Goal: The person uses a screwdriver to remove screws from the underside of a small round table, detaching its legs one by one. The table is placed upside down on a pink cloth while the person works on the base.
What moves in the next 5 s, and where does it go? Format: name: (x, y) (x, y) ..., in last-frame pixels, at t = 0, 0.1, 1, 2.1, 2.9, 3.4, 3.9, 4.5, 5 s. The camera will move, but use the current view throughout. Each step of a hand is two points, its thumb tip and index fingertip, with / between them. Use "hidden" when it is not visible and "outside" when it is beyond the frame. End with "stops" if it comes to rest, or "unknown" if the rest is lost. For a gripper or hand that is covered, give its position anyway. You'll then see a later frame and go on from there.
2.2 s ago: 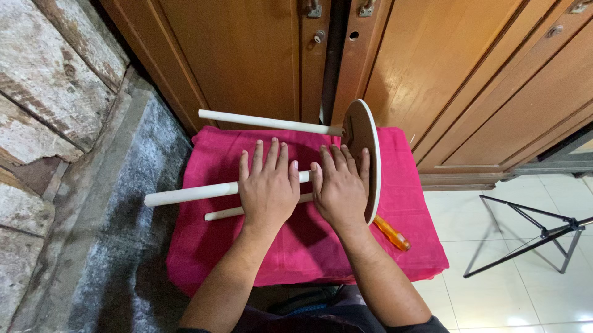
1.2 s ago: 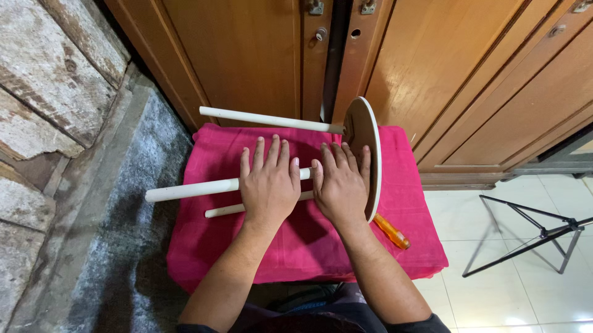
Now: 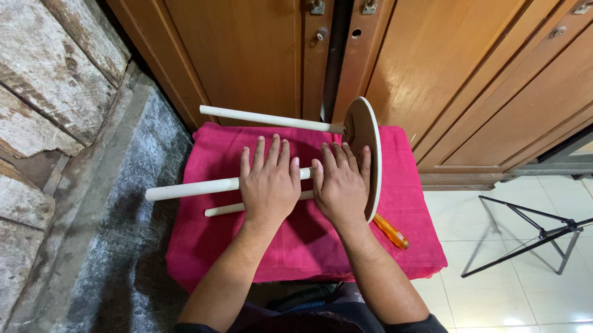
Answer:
small round table with three white legs: (347, 159) (347, 159) (346, 147) (306, 160) (292, 157) stops
orange-handled screwdriver: (386, 228) (386, 228) (386, 228) (386, 228) (386, 228) (361, 190) (326, 172) (320, 170) (314, 164)
left hand: (295, 160)/(283, 143) (295, 160)/(283, 142) (298, 143)/(283, 157) (306, 172)/(301, 149) (309, 179)/(295, 159) (330, 180)/(310, 157) (331, 177)/(311, 155) (331, 177)/(311, 155) (328, 177)/(322, 167)
right hand: (317, 161)/(327, 144) (317, 161)/(328, 145) (320, 154)/(324, 134) (327, 136)/(328, 133) (336, 171)/(345, 151) (376, 201)/(388, 193) (357, 182)/(363, 168) (353, 179)/(358, 164) (350, 167)/(355, 152)

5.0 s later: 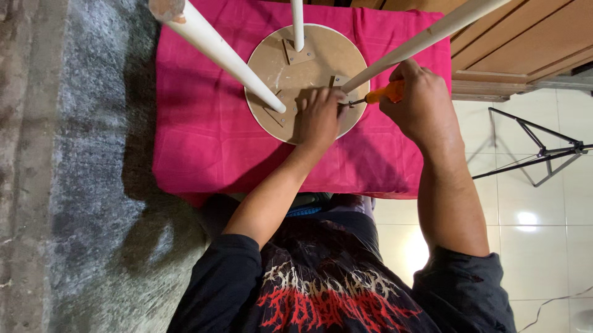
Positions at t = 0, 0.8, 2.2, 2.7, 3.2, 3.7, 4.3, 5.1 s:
orange-handled screwdriver: (377, 95) (378, 94) (386, 105) (387, 95) (365, 96) (379, 98) (380, 103) (386, 98)
left hand: (348, 108)/(342, 95) (350, 104)/(347, 100) (357, 103)/(355, 97) (356, 95)/(352, 90) (354, 95)/(352, 92) (355, 94)/(353, 89) (354, 98)/(351, 93) (355, 94)/(355, 89)
right hand: (386, 99)/(398, 80) (383, 97)/(395, 78) (367, 78)/(387, 60) (359, 71)/(382, 65) (363, 76)/(380, 62) (365, 70)/(383, 58) (364, 73)/(381, 60) (377, 79)/(378, 59)

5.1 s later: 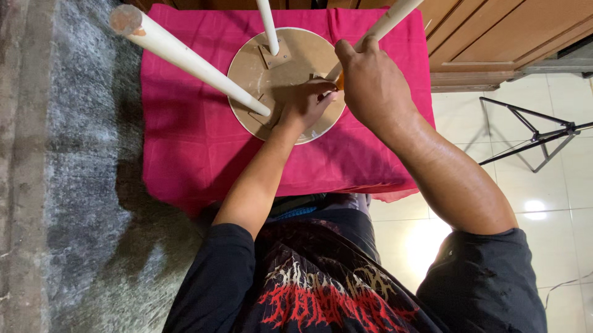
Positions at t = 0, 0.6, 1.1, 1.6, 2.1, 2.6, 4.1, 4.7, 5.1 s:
orange-handled screwdriver: (341, 82) (341, 84) (338, 80) (339, 83) (339, 82) (334, 81) (353, 60) (367, 54) (371, 61)
left hand: (337, 91)/(337, 86) (337, 93)/(334, 89) (335, 94)/(335, 91) (336, 94)/(335, 91) (333, 94)/(335, 88) (333, 95)/(331, 90) (332, 95)/(331, 91) (381, 127)/(383, 125) (390, 141)/(399, 133)
right hand: (351, 73)/(350, 54) (348, 70)/(351, 49) (343, 74)/(347, 54) (347, 76)/(351, 53) (347, 74)/(351, 52) (344, 74)/(347, 57) (377, 57)/(372, 40) (402, 54)/(401, 39) (398, 60)/(400, 48)

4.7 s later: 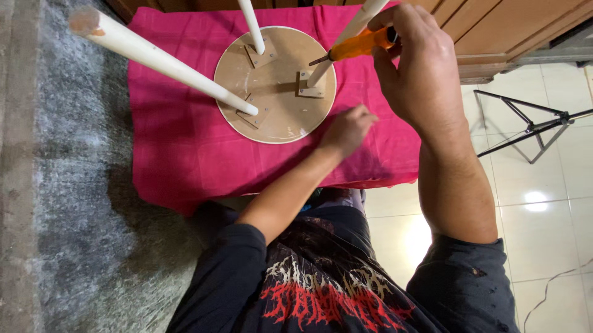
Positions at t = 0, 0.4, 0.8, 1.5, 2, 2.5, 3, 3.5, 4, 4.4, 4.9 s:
orange-handled screwdriver: (348, 49) (353, 56) (327, 61) (305, 67) (300, 69) (296, 71) hidden hidden hidden hidden hidden
left hand: (371, 122)/(374, 120) (381, 136)/(390, 127) (293, 98)/(293, 86) (294, 86)/(298, 80) (295, 82)/(298, 77) (299, 85)/(298, 79) (299, 84)/(300, 80) (300, 84)/(299, 81) (300, 82)/(299, 76) (301, 81)/(299, 77) (305, 83)/(303, 77)
right hand: (383, 49)/(381, 34) (380, 55)/(381, 42) (350, 54)/(347, 40) (315, 57)/(311, 44) (313, 57)/(312, 42) (286, 53)/(308, 43) (298, 50)/(306, 45) (278, 52)/(301, 38) (298, 58)/(304, 41) (295, 54)/(312, 42) (301, 55)/(314, 46)

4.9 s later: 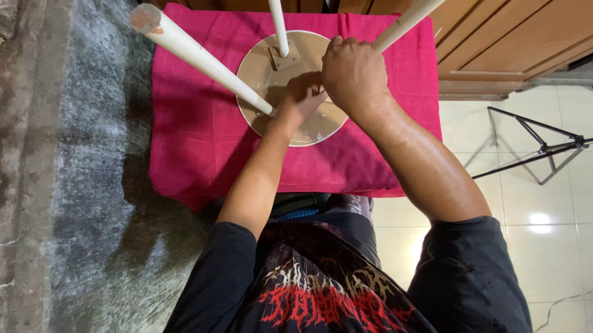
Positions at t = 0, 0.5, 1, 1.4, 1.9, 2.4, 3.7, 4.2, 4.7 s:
left hand: (329, 88)/(328, 82) (330, 86)/(328, 73) (328, 82)/(327, 68) (332, 85)/(332, 57) (332, 89)/(330, 65) (332, 87)/(329, 61) (322, 94)/(318, 68) (320, 90)/(314, 90) (322, 92)/(314, 91)
right hand: (332, 60)/(345, 53) (318, 65)/(343, 49) (327, 61)/(343, 41) (331, 63)/(336, 44) (327, 63)/(338, 43) (324, 58)/(339, 38) (320, 53)/(334, 33) (317, 66)/(323, 24) (316, 65)/(323, 34)

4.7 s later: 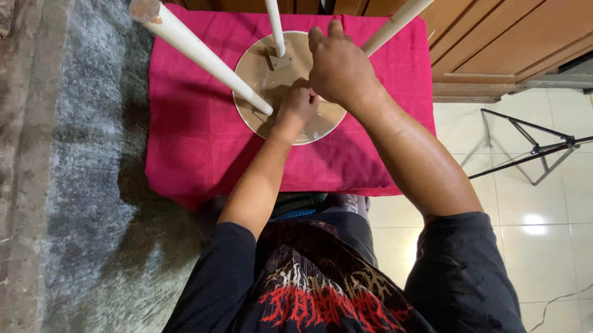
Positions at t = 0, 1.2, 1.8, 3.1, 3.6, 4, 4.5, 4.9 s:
orange-handled screwdriver: hidden hidden hidden hidden (362, 68) (433, 112) (461, 106) (444, 99)
small metal screw: hidden hidden hidden hidden (353, 112) (373, 122) (399, 134) (399, 134)
left hand: (320, 93)/(312, 92) (320, 91)/(315, 93) (318, 91)/(314, 92) (318, 91)/(314, 87) (354, 113)/(354, 111) (394, 141)/(400, 140) (333, 100)/(322, 76) (350, 77)/(340, 86)
right hand: (314, 65)/(322, 34) (318, 52)/(328, 26) (309, 61)/(329, 38) (323, 65)/(321, 43) (387, 61)/(405, 54) (478, 108)/(482, 106) (515, 112)/(507, 120) (492, 102)/(486, 109)

